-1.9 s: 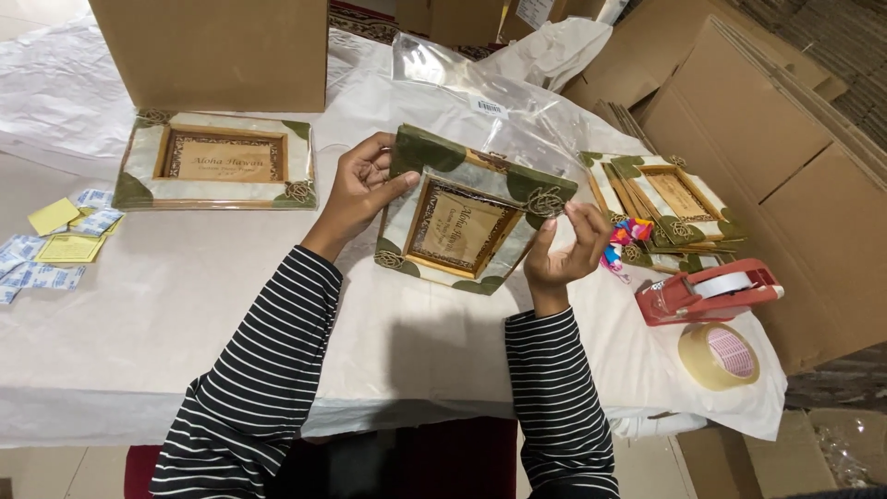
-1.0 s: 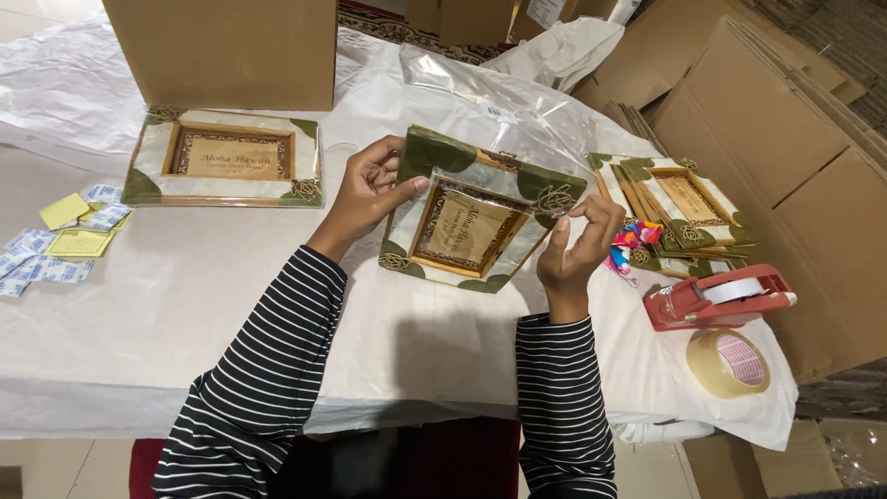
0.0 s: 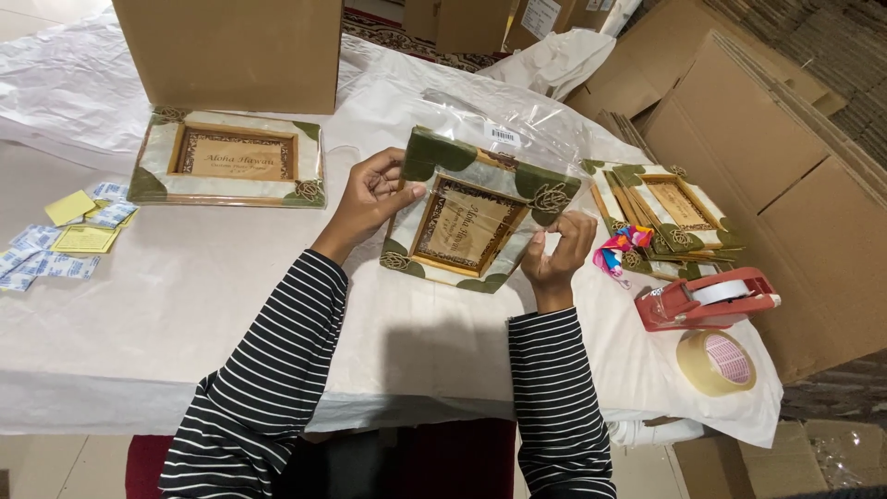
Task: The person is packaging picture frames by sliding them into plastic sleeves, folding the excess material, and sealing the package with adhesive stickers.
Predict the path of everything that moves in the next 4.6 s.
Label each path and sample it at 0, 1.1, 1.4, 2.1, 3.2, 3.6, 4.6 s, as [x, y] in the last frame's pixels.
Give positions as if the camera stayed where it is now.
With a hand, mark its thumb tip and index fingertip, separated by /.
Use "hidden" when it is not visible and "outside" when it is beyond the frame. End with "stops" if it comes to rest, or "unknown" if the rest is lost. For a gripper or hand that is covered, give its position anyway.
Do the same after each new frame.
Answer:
clear plastic sleeve with barcode: [496, 139] [494, 137] [493, 135] [492, 127] [511, 96] [506, 103] [505, 112]
left hand: [424, 189]/[425, 162] [406, 187]/[395, 152] [410, 190]/[407, 183] [404, 194]/[404, 198] [401, 205]/[397, 207] [396, 212]/[392, 215] [396, 218]/[396, 211]
right hand: [540, 234]/[551, 236] [543, 238]/[549, 234] [545, 238]/[549, 233] [543, 236]/[546, 234] [537, 247]/[537, 244] [536, 245]/[533, 247] [536, 242]/[533, 251]

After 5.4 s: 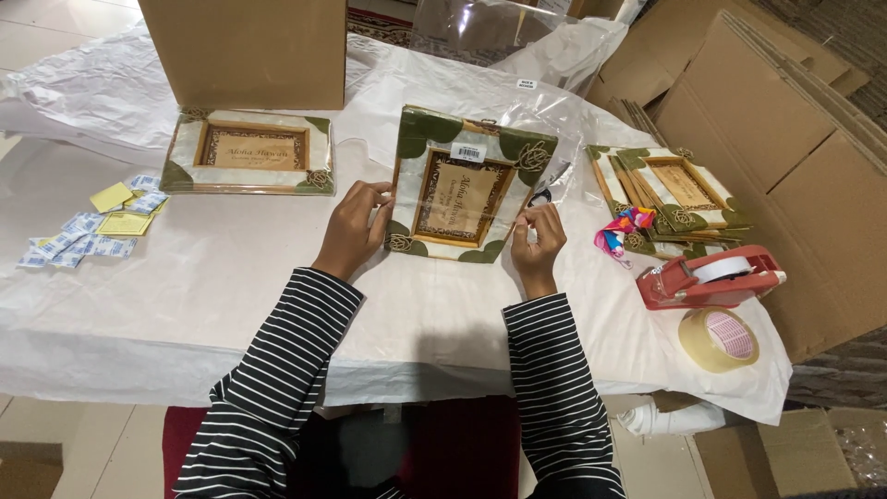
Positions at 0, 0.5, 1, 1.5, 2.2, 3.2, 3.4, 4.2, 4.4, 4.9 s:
green and white picture frame: [464, 189] [461, 185] [462, 182] [437, 207] [435, 204] [437, 188] stops
clear plastic sleeve with barcode: [482, 114] [475, 134] [470, 156] [437, 193] [435, 196] [437, 185] stops
left hand: [392, 200]/[384, 205] [388, 215]/[384, 214] [380, 235]/[381, 236] [376, 234]/[376, 232] [377, 227]/[380, 226] [380, 227]/[384, 224] [389, 237]/[386, 219] [385, 230]/[386, 213] [389, 231]/[390, 205] [393, 225]/[391, 203]
right hand: [523, 214]/[519, 226] [517, 225]/[513, 234] [499, 248]/[507, 249] [476, 271]/[494, 242] [470, 264]/[491, 243] [469, 242]/[492, 239] [470, 242]/[491, 239] [467, 245]/[488, 241] [464, 244]/[485, 241] [467, 240]/[490, 228]

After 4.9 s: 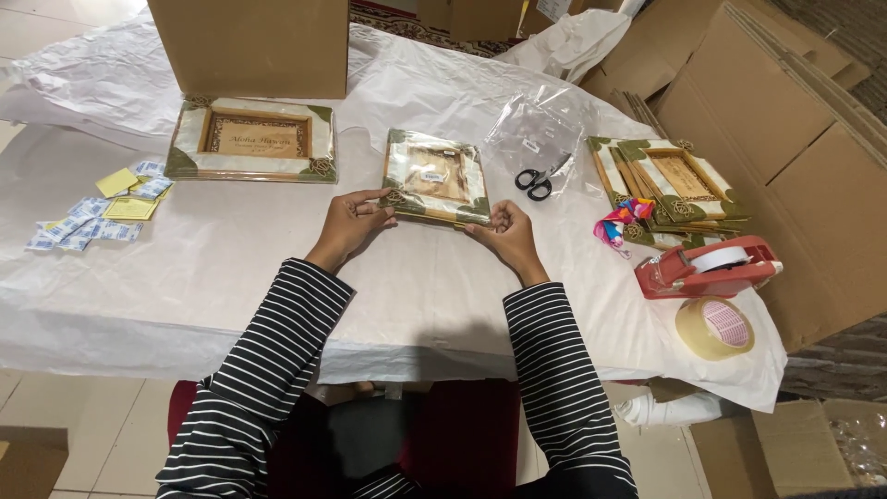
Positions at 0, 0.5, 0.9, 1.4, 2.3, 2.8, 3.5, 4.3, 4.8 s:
green and white picture frame: [435, 176] [435, 178] [436, 177] [437, 175] [434, 175] [433, 175] [434, 176] [428, 168] [457, 136]
clear plastic sleeve with barcode: [435, 175] [435, 177] [436, 175] [437, 175] [433, 176] [432, 177] [433, 177] [428, 168] [457, 136]
left hand: [394, 213]/[392, 191] [397, 214]/[399, 194] [398, 212]/[403, 195] [392, 211]/[398, 194] [402, 222]/[384, 195] [400, 226]/[383, 195] [396, 223]/[383, 201] [390, 213]/[370, 191] [358, 180]/[347, 168]
right hand: [466, 229]/[490, 217] [469, 222]/[472, 205] [472, 220]/[475, 206] [471, 218]/[475, 208] [414, 230]/[420, 204] [403, 215]/[405, 202] [403, 214]/[405, 207] [421, 215]/[416, 188] [492, 172]/[507, 158]

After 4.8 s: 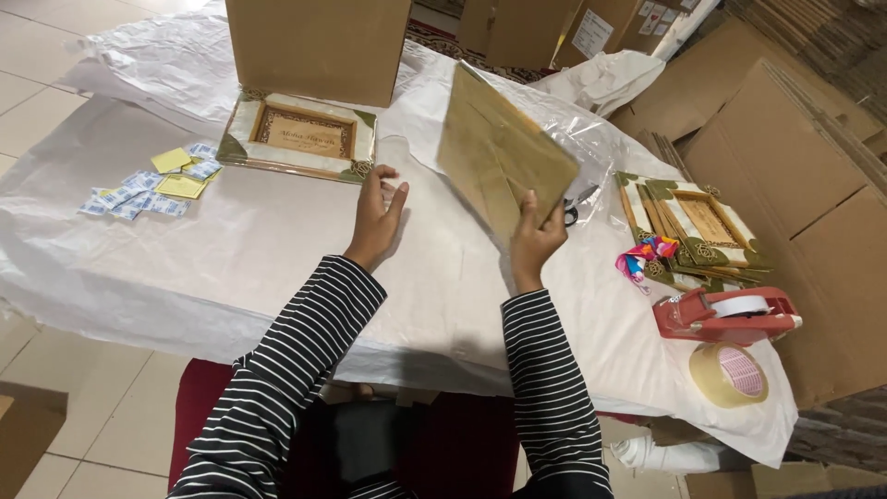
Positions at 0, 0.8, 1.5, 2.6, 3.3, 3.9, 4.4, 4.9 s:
green and white picture frame: [503, 155] [448, 198] [448, 199] [447, 200] [421, 216] [390, 231] [393, 224] [397, 235]
clear plastic sleeve with barcode: [503, 155] [448, 198] [447, 199] [447, 200] [422, 216] [392, 231] [395, 224] [398, 235]
small yellow card: [170, 159] [170, 159] [170, 159] [170, 159] [170, 159] [170, 159] [185, 153] [192, 147]
left hand: [404, 186]/[394, 173] [384, 171]/[387, 166] [400, 173]/[398, 180] [414, 185]/[402, 179] [380, 179]/[363, 175] [254, 140]/[272, 150] [172, 170]/[174, 155] [177, 150]/[187, 150]
right hand: [532, 193]/[549, 183] [508, 198]/[528, 193] [514, 199]/[524, 193] [526, 199]/[526, 201] [504, 210]/[507, 211] [482, 223]/[482, 232] [477, 216]/[482, 228] [479, 226]/[482, 237]

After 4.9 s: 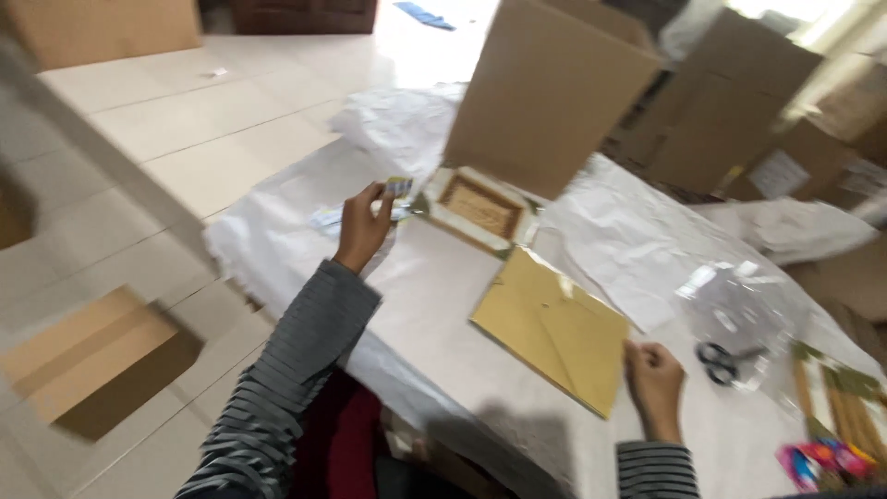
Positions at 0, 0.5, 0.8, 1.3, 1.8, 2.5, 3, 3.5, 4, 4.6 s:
green and white picture frame: [552, 328] [598, 324] stops
clear plastic sleeve with barcode: [552, 328] [597, 326] [597, 326] [597, 326] [597, 326] [597, 326] [598, 321] [601, 321] [600, 321] [593, 322]
small yellow card: [399, 187] [623, 334] [624, 323] [670, 331] [660, 356] [642, 365] [637, 366] [650, 354] [637, 358] [619, 345]
white and blue silica gel packet: [398, 190] [676, 339] [678, 332] [724, 340] [698, 363] [673, 366] [668, 371] [650, 364] stops
left hand: [393, 191]/[398, 192] [625, 337]/[636, 316] [626, 327]/[633, 308] [632, 359]/[647, 321] [616, 373]/[630, 373] [623, 368]/[627, 368] [621, 364]/[626, 366] [622, 365]/[627, 368] [626, 367]/[628, 368] [607, 328]/[612, 323]
right hand: [628, 343]/[628, 355] [645, 349]/[646, 339] [646, 335]/[647, 332] [692, 337]/[694, 337] [672, 350]/[672, 350] [649, 358]/[649, 353] [637, 357]/[642, 354] [661, 350]/[664, 345] [649, 359]/[655, 349] [640, 360]/[642, 343]

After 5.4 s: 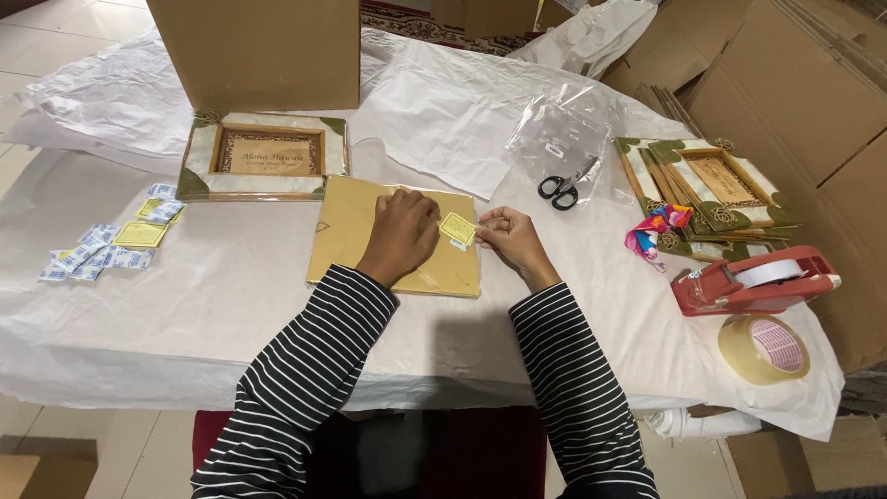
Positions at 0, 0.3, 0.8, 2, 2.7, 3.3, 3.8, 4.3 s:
green and white picture frame: [395, 236] [395, 236] [397, 235] [390, 210] [532, 178] [478, 197] [472, 191] [487, 192]
clear plastic sleeve with barcode: [395, 236] [395, 235] [397, 235] [390, 210] [533, 179] [483, 200] [478, 193] [491, 193]
left hand: [434, 224]/[436, 217] [489, 317]/[486, 259] [465, 300]/[486, 283] [508, 273]/[520, 281] [480, 135]/[453, 145] [456, 142]/[442, 119] [448, 151]/[429, 153] [456, 152]/[446, 147]
right hand: [477, 232]/[480, 219] [479, 231]/[483, 218] [484, 226]/[496, 216] [485, 239]/[485, 202] [572, 208]/[592, 216] [575, 211]/[569, 207] [748, 265]/[771, 286] [750, 264]/[767, 274]

